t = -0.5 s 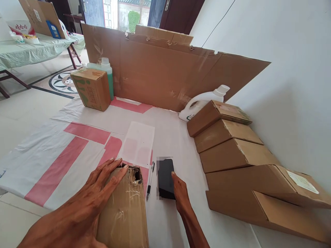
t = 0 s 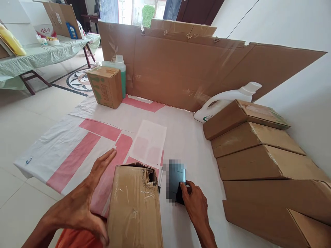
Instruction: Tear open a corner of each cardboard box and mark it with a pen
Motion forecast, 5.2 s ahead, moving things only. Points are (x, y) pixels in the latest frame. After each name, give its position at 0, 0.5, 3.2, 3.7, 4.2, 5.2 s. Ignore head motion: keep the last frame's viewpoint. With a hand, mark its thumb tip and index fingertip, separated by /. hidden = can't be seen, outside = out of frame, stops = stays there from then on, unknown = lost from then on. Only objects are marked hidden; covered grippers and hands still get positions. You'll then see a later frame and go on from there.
green-printed coconut cardboard box: (105, 87) (105, 87) (107, 85) (113, 89) (121, 134) (126, 154)

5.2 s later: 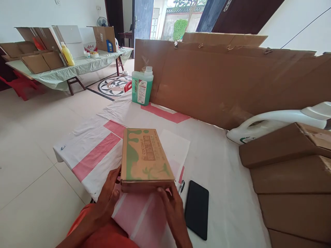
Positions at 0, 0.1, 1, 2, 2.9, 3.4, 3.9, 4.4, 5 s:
green-printed coconut cardboard box: (146, 160) (150, 160) (143, 159) (148, 208) (145, 199) (150, 199) (153, 200) (151, 211) (149, 208)
black and clear pen: (181, 189) (181, 189) (181, 189) hidden hidden hidden hidden (186, 178) (180, 177)
left hand: (117, 189)/(124, 165) (123, 205)/(124, 165) (123, 165)/(110, 137) (117, 213)/(105, 228) (143, 161)/(145, 154) (143, 164)/(144, 163) (147, 176)/(146, 152) (151, 185)/(153, 158) (152, 183)/(154, 158)
right hand: (160, 185)/(162, 172) (170, 179)/(165, 170) (172, 170)/(163, 166) (168, 171)/(169, 176) (149, 159)/(147, 165) (191, 196)/(191, 206) (182, 203)/(184, 215) (164, 168)/(162, 168) (158, 168)/(157, 174)

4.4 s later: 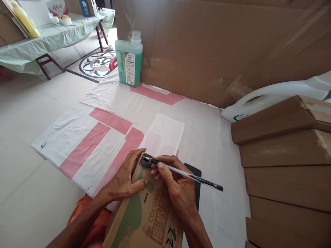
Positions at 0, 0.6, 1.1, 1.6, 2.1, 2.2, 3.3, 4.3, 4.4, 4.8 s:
black smartphone: (193, 183) (193, 183) (193, 183) (193, 183) (191, 187) (191, 185) (146, 207) (145, 213) (145, 213) (148, 216)
green-printed coconut cardboard box: (146, 209) (144, 207) (148, 202) (153, 201) (152, 202) (152, 202) hidden (160, 203) stops
black and clear pen: (184, 173) (178, 173) (202, 159) (174, 147) stops
right hand: (159, 163)/(156, 162) (152, 163)/(150, 168) (174, 148)/(174, 153) (170, 149)/(174, 148) (190, 182)/(200, 186) (186, 191)/(195, 194) (167, 196)/(133, 199) (163, 199)/(128, 207) (165, 199)/(126, 211) (165, 197)/(130, 207)

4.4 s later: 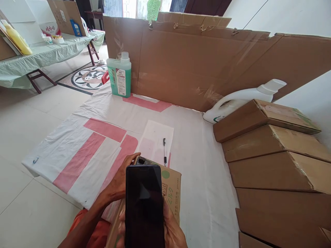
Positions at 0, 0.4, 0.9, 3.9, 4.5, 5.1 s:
black smartphone: (144, 209) (147, 211) (146, 208) hidden hidden (186, 186)
green-printed coconut cardboard box: (158, 203) (158, 204) (157, 204) (109, 91) (113, 84) (109, 85)
left hand: (145, 181)/(141, 154) (144, 176)/(141, 154) (144, 179)/(141, 153) (100, 92)/(102, 97) unknown
right hand: (160, 194)/(127, 211) (160, 192)/(131, 207) (162, 193)/(130, 204) unknown

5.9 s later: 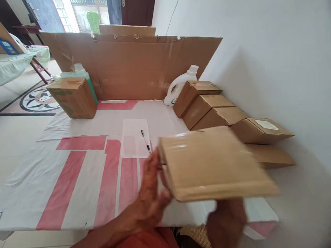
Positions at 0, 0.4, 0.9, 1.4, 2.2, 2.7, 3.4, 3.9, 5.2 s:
small plain taped cardboard box: (212, 165) (114, 158) (117, 159) (111, 158) (108, 186) (116, 217) (111, 222) (110, 205) (114, 218)
black and clear pen: (146, 141) (146, 141) (146, 141) (146, 141) (146, 141) (146, 141) (146, 141) (146, 141) (164, 149)
left hand: (167, 193)/(155, 154) (84, 178)/(94, 160) (90, 176)/(100, 164) (87, 180)/(98, 169) (86, 207)/(85, 182) (84, 196)/(102, 182) (115, 185)/(122, 181) (116, 185)/(123, 170) (134, 229)/(115, 167)
right hand: (204, 185)/(197, 178) (133, 172)/(131, 164) (131, 173)/(131, 170) (128, 175)/(129, 162) (131, 187)/(131, 190) (146, 229)/(155, 244) (124, 189)/(117, 183) (129, 178)/(123, 170) (143, 151)/(146, 154)

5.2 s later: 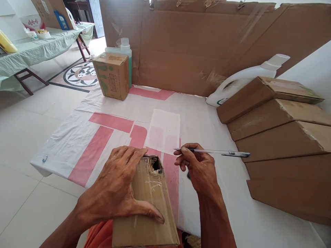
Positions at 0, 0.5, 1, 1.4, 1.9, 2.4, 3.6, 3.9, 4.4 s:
black smartphone: (189, 175) (189, 175) (189, 175) (189, 175) (189, 175) (201, 168) hidden hidden hidden
small plain taped cardboard box: (146, 205) (147, 205) (147, 205) (147, 205) (145, 206) (145, 207) (135, 206) stops
black and clear pen: (212, 152) (212, 196) hidden (243, 187) (177, 165) (176, 175) hidden hidden hidden
left hand: (166, 225)/(150, 153) (168, 223)/(152, 163) (167, 224)/(153, 163) (166, 218)/(153, 161) (161, 208)/(153, 160) (162, 209)/(153, 160) (152, 193)/(151, 166) (152, 196)/(151, 167) (148, 187)/(147, 175)
right hand: (181, 146)/(181, 150) (169, 164)/(170, 169) (163, 166)/(163, 175) (187, 157)/(188, 163) (172, 169)/(173, 172) (192, 167)/(207, 172) (220, 211)/(164, 210) (219, 212)/(165, 212) (214, 214)/(168, 216)

